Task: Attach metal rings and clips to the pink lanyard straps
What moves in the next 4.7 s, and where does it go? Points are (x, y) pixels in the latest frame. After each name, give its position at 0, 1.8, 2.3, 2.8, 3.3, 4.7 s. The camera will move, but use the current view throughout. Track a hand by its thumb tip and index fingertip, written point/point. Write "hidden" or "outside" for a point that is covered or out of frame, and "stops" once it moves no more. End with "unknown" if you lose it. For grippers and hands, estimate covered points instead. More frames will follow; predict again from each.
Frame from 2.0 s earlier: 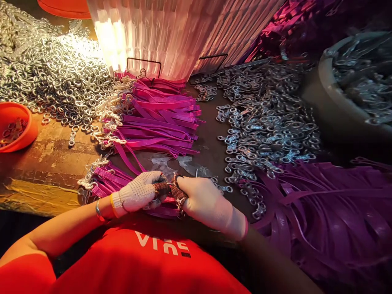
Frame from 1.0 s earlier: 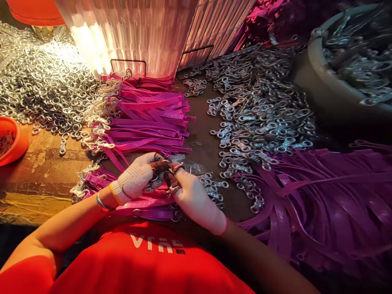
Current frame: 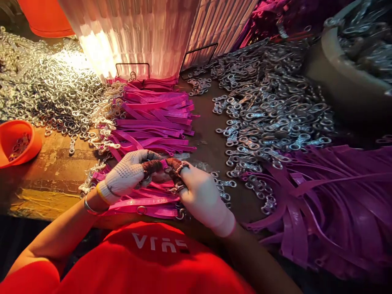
right hand: (184, 183)/(170, 174) (323, 126)/(323, 134) unknown

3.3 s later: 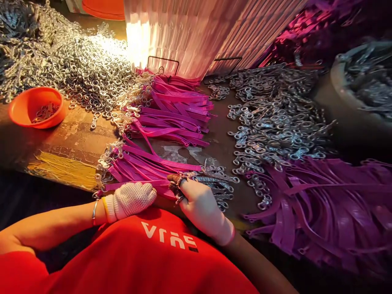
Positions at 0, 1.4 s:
right hand: (179, 190)/(169, 187) (189, 174)/(182, 172)

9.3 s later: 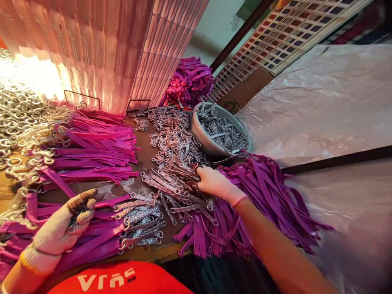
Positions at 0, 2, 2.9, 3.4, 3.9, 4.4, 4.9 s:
bunch of long silver metal links: (179, 186) (185, 194) stops
pink lanyard strap: hidden (56, 197) (58, 201) (65, 198) (65, 193) hidden hidden
long silver metal link: hidden hidden (108, 228) (108, 253) (139, 234) hidden hidden

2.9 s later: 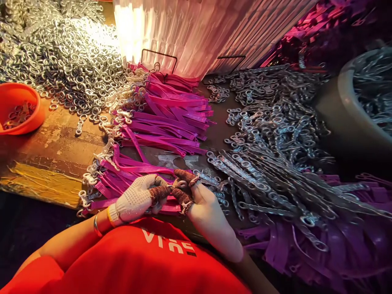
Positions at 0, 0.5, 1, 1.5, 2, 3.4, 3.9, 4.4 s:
pink lanyard strap: hidden hidden hidden hidden (154, 140) (139, 149) (136, 152) (138, 157)
long silver metal link: (178, 187) (176, 207) (209, 204) hidden hidden hidden hidden hidden
left hand: (173, 187)/(165, 197) (178, 194)/(166, 209) (157, 173)/(157, 174) (129, 166)/(135, 161) (171, 156)/(177, 151) (173, 171)/(174, 168) (170, 171)/(169, 180) (166, 188)/(169, 186)
right hand: (176, 189)/(172, 174) (181, 212)/(178, 212) (204, 188)/(195, 182) (201, 182)/(195, 181) (208, 185)/(199, 174) (189, 184)/(176, 166) (183, 193)/(174, 189) (188, 193)/(182, 192)

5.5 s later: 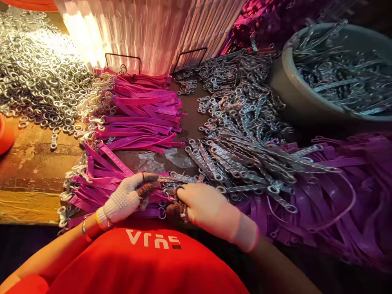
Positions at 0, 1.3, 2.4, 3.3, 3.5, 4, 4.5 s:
pink lanyard strap: hidden hidden (134, 141) (114, 164) (123, 165) (127, 165) hidden
left hand: (157, 185)/(160, 181) (153, 186)/(162, 181) (176, 148)/(176, 149) (157, 187)/(151, 198) (157, 191)/(150, 202) (152, 192)/(159, 186) (151, 182)/(154, 173)
right hand: (178, 198)/(182, 198) (170, 175)/(169, 165) (189, 181)/(181, 182) (170, 192)/(164, 187) (165, 194)/(164, 192) (187, 183)/(186, 179) (199, 161)/(194, 160)

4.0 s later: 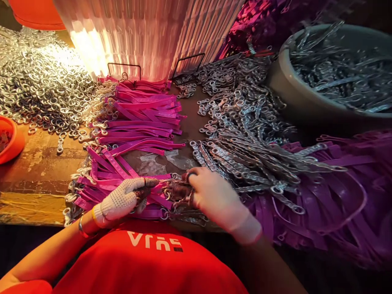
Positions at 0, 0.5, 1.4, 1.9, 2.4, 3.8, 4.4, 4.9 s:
pink lanyard strap: hidden hidden hidden hidden hidden (118, 167) (154, 177) (142, 177)
left hand: (153, 192)/(160, 188) (152, 183)/(155, 175) (160, 185)/(156, 202) (162, 190)/(155, 198) (166, 174)/(159, 186) (162, 181)/(156, 189) (151, 174)/(150, 181) (128, 169)/(143, 168)
right hand: (188, 184)/(187, 181) (201, 163)/(195, 162) (167, 188)/(158, 171) (173, 198)/(168, 200) (172, 192)/(168, 193) (177, 189)/(167, 180) (173, 184)/(170, 182) (164, 184)/(159, 183)

